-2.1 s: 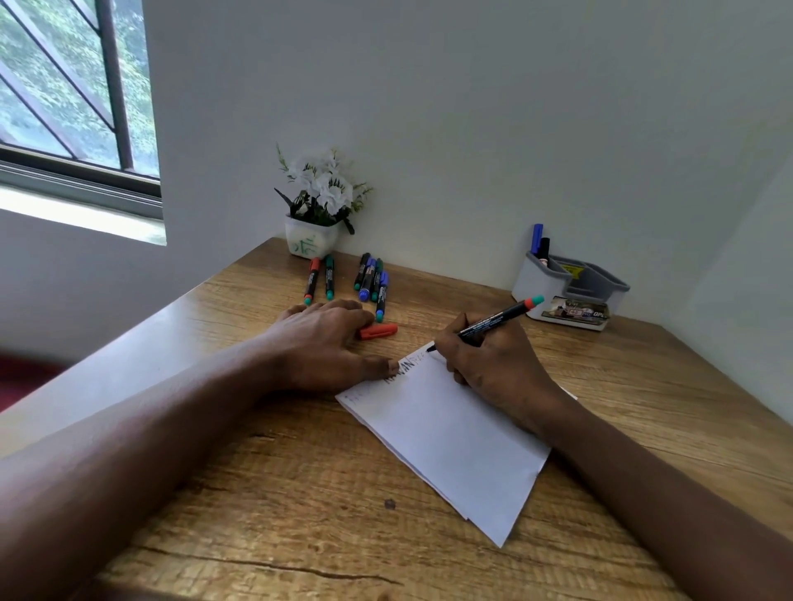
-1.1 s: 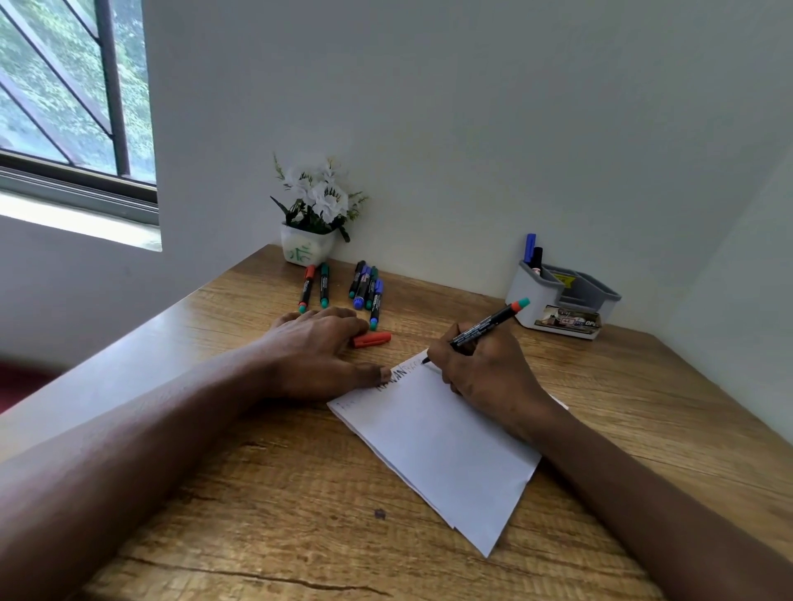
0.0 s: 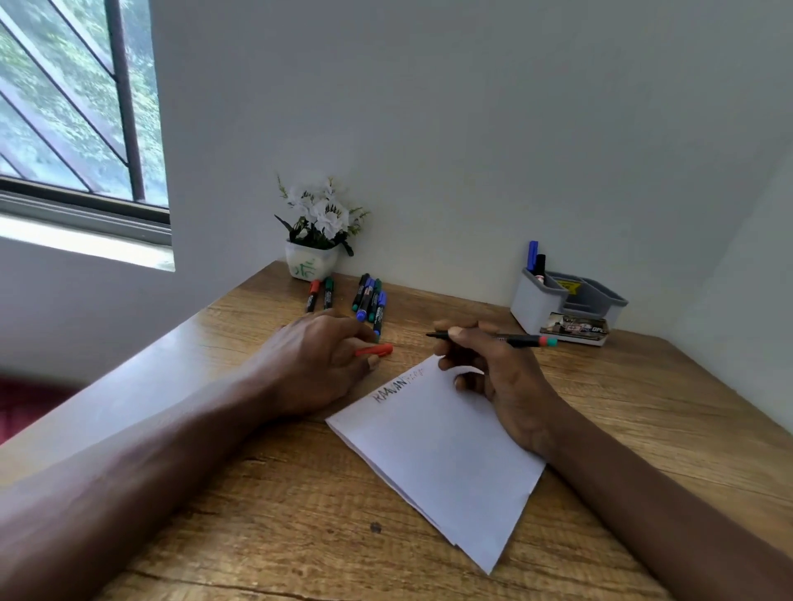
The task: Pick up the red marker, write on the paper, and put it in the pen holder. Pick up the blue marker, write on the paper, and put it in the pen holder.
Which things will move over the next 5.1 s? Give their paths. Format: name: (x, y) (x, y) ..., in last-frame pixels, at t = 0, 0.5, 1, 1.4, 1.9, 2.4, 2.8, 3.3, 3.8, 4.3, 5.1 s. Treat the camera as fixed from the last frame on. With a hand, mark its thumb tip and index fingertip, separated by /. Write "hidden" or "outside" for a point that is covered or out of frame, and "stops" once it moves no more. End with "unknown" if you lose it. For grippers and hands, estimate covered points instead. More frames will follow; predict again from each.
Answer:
red marker: (496, 338) (498, 341) (494, 339) (485, 340) (469, 344) (496, 328) (533, 309) (583, 256) (556, 271) (549, 271) (538, 271)
red marker cap: (374, 351) (382, 326) (393, 329) (403, 337) (403, 347) (440, 314) (512, 282) (598, 223) (561, 258) (552, 258) (539, 260)
left hand: (379, 358)/(381, 332) (366, 330)/(377, 323) (375, 329)/(390, 321) (385, 333)/(400, 330) (385, 334)/(379, 346) (395, 342)/(378, 320) (400, 371)/(378, 336) (388, 370)/(384, 329) stops
right hand: (451, 329)/(436, 328) (456, 332)/(450, 329) (455, 329)/(445, 329) (444, 336)/(448, 337) (438, 344)/(436, 351) (464, 312)/(446, 309) (555, 280)/(511, 277) (577, 245)/(596, 232) (551, 274)/(562, 238) (513, 268)/(524, 242) (377, 301)/(387, 298)

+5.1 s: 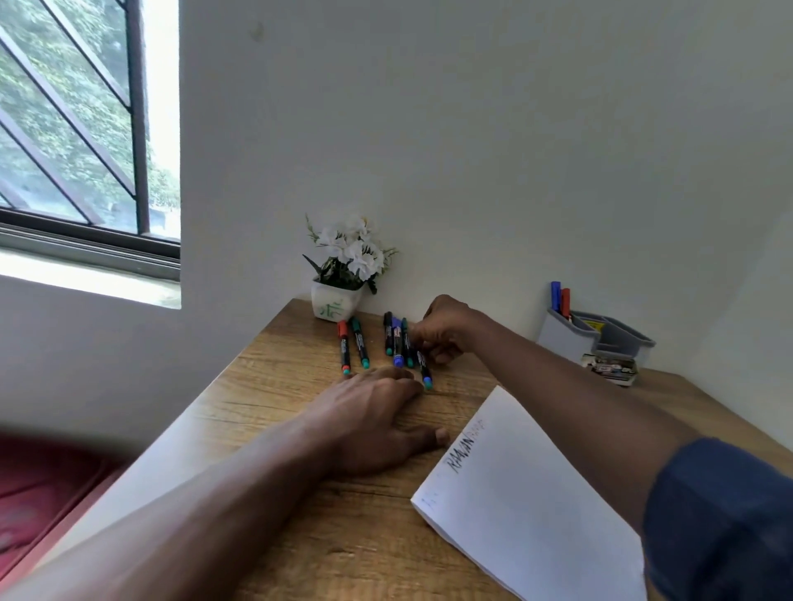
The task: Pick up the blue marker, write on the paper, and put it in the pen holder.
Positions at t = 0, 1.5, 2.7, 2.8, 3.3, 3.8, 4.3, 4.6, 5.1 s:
blue marker: (421, 362) (506, 403) (546, 416) (529, 425) (544, 394) (524, 388) stops
blue marker cap: hidden (454, 387) (409, 411) stops
white paper sheets: (539, 508) (539, 508) (536, 519) (525, 529) (501, 537) stops
left hand: (451, 432)/(431, 379) (463, 377)/(462, 370) (460, 428)/(410, 377) (461, 435)/(406, 377) (450, 429)/(401, 378) stops
right hand: (411, 346)/(419, 342) (492, 398)/(461, 369) (494, 421)/(509, 401) (485, 443)/(491, 412) (486, 389)/(473, 403) (473, 411)/(484, 423) (469, 413)/(476, 424) (473, 414)/(484, 424) (473, 408)/(481, 421)

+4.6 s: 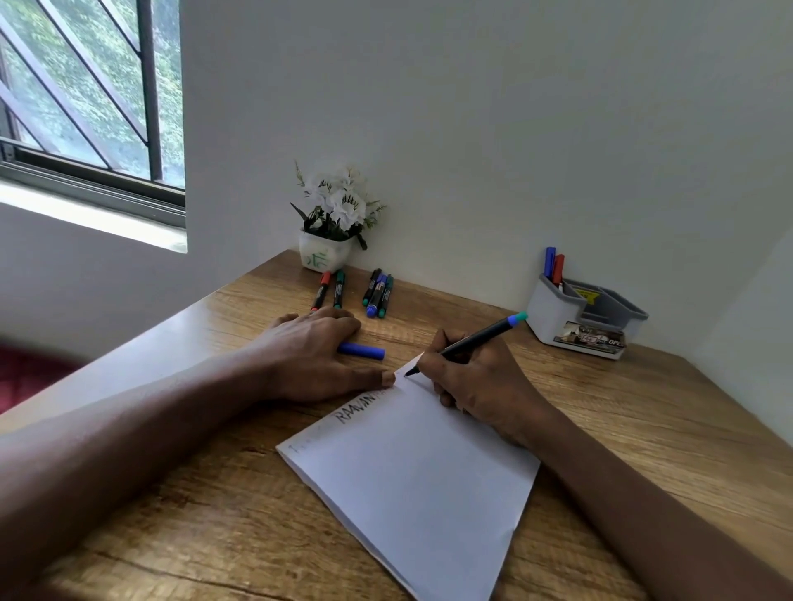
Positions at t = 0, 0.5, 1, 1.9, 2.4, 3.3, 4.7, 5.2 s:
blue marker: (470, 343) (472, 341) (474, 340) (478, 337) (480, 337) (485, 341) (468, 334) (511, 312)
blue marker cap: (363, 351) (363, 351) (363, 351) (363, 351) (363, 351) (379, 328) (411, 332) (505, 274)
left hand: (396, 371)/(364, 327) (396, 371)/(365, 323) (396, 370)/(365, 329) (394, 370)/(365, 329) (394, 369)/(367, 327) (374, 330)/(379, 328) (407, 331)/(402, 329) (391, 374)/(376, 320)
right hand: (420, 358)/(431, 369) (421, 353)/(429, 366) (423, 353)/(433, 366) (426, 348)/(436, 361) (427, 346)/(436, 357) (456, 321)/(423, 326) (432, 318)/(421, 334) (530, 279)/(497, 281)

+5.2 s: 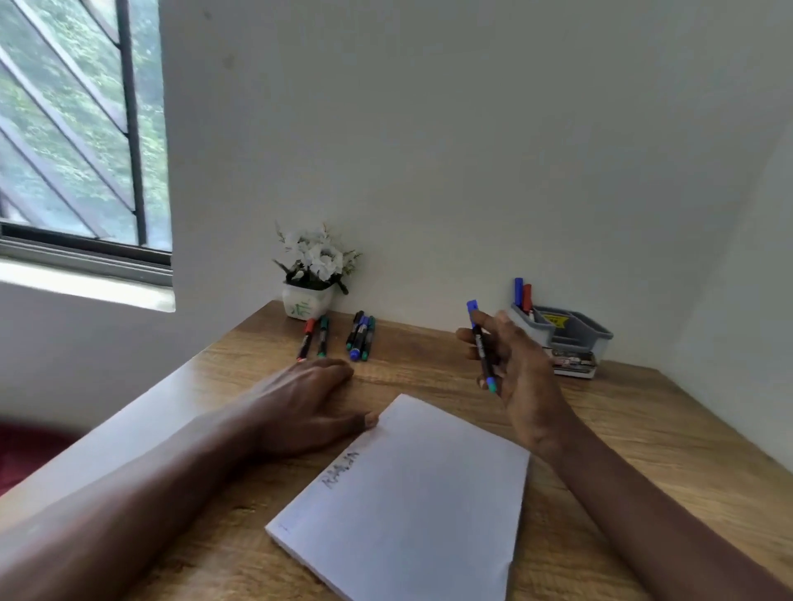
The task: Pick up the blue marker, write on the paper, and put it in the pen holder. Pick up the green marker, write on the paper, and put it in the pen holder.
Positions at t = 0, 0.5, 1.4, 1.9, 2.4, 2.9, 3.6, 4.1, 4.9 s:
blue marker: (482, 347) (569, 287) (533, 303) stops
blue marker cap: (473, 312) (587, 253) (533, 293) stops
green marker: (368, 340) (368, 340) (368, 340) (368, 340) (376, 342) (424, 319) (437, 413) (430, 402) (471, 410)
green marker cap: (372, 325) (372, 325) (372, 325) (372, 325) (386, 310) (405, 291) (403, 394) (393, 385) (360, 388)
white paper sheets: (415, 511) (415, 511) (415, 511) (415, 511) (415, 511) (415, 511) (415, 511) (415, 511) (436, 458)
left hand: (376, 416)/(360, 364) (369, 417)/(366, 372) (381, 416)/(367, 366) (380, 415)/(365, 357) (379, 414)/(366, 364) (382, 414)/(367, 365) (390, 409)/(395, 348) (390, 382)/(395, 372) (356, 386)/(356, 377)
right hand: (495, 315)/(467, 318) (569, 274)/(601, 237) (518, 286)/(523, 262) (385, 321)/(382, 321) (360, 334)/(373, 325) (413, 314)/(409, 301) (425, 406)/(410, 386) (411, 392)/(395, 374) (428, 416)/(425, 387)

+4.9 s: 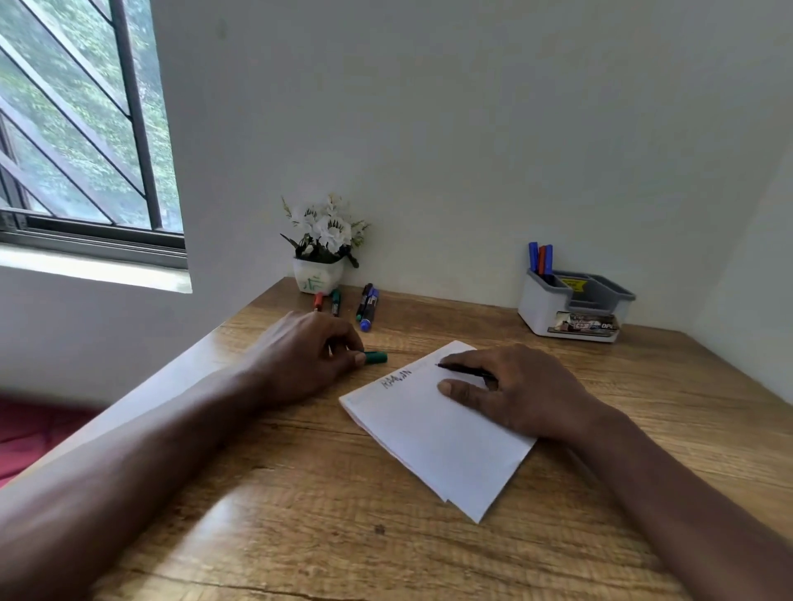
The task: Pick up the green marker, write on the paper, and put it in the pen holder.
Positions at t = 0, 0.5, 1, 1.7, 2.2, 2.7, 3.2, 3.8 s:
green marker: (483, 374) (447, 368) (435, 375) (413, 366) (414, 367) (420, 366) stops
left hand: (367, 354)/(367, 346) (372, 373)/(367, 344) (374, 383)/(364, 340) (369, 379)/(353, 331) stops
right hand: (440, 380)/(437, 354) (439, 361)/(405, 322) (383, 363)/(396, 377) (377, 394)/(385, 400) (377, 386)/(385, 399) (379, 385)/(392, 397) (378, 388)/(389, 396) (385, 381)/(399, 394)

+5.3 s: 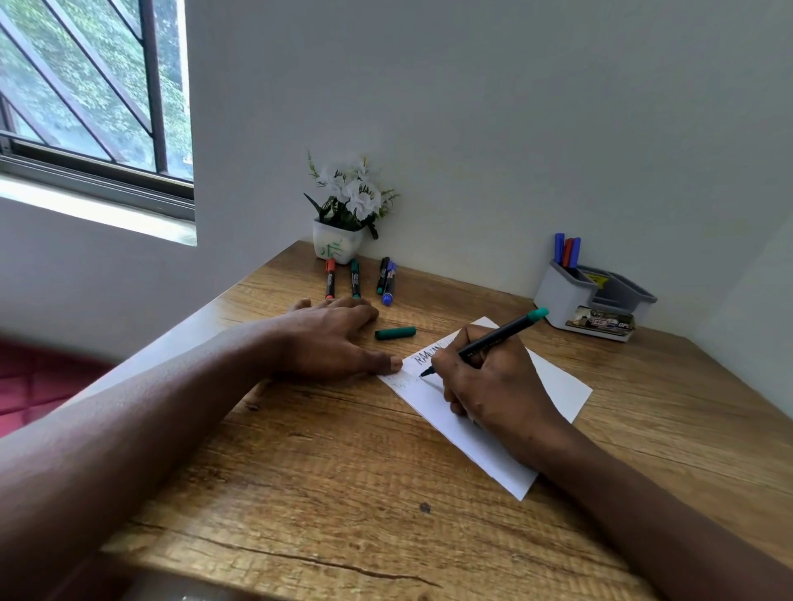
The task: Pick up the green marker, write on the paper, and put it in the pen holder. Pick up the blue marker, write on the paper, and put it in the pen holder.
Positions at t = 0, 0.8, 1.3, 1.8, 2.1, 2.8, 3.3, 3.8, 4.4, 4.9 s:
green marker: (487, 342) (515, 339) (519, 336) (515, 337) (511, 338) (517, 328) (560, 286) (618, 230) (575, 259) (575, 256)
green marker cap: (395, 332) (407, 332) (409, 314) (427, 327) (443, 330) (455, 320) (538, 268) (637, 195) (579, 245) (576, 245)
left hand: (401, 356)/(381, 307) (404, 325)/(416, 299) (396, 314)/(414, 309) (412, 324)/(431, 324) (429, 323)/(435, 322) (439, 310)/(430, 309) (419, 342)/(395, 321) (418, 343)/(404, 313) stops
right hand: (432, 350)/(441, 365) (477, 312)/(443, 328) (480, 319)/(448, 320) (467, 327)/(457, 324) (469, 327)/(463, 335) (479, 305)/(464, 305) (578, 273)/(537, 264) (622, 221)/(624, 203) (581, 258)/(578, 233) (481, 247)/(474, 249)

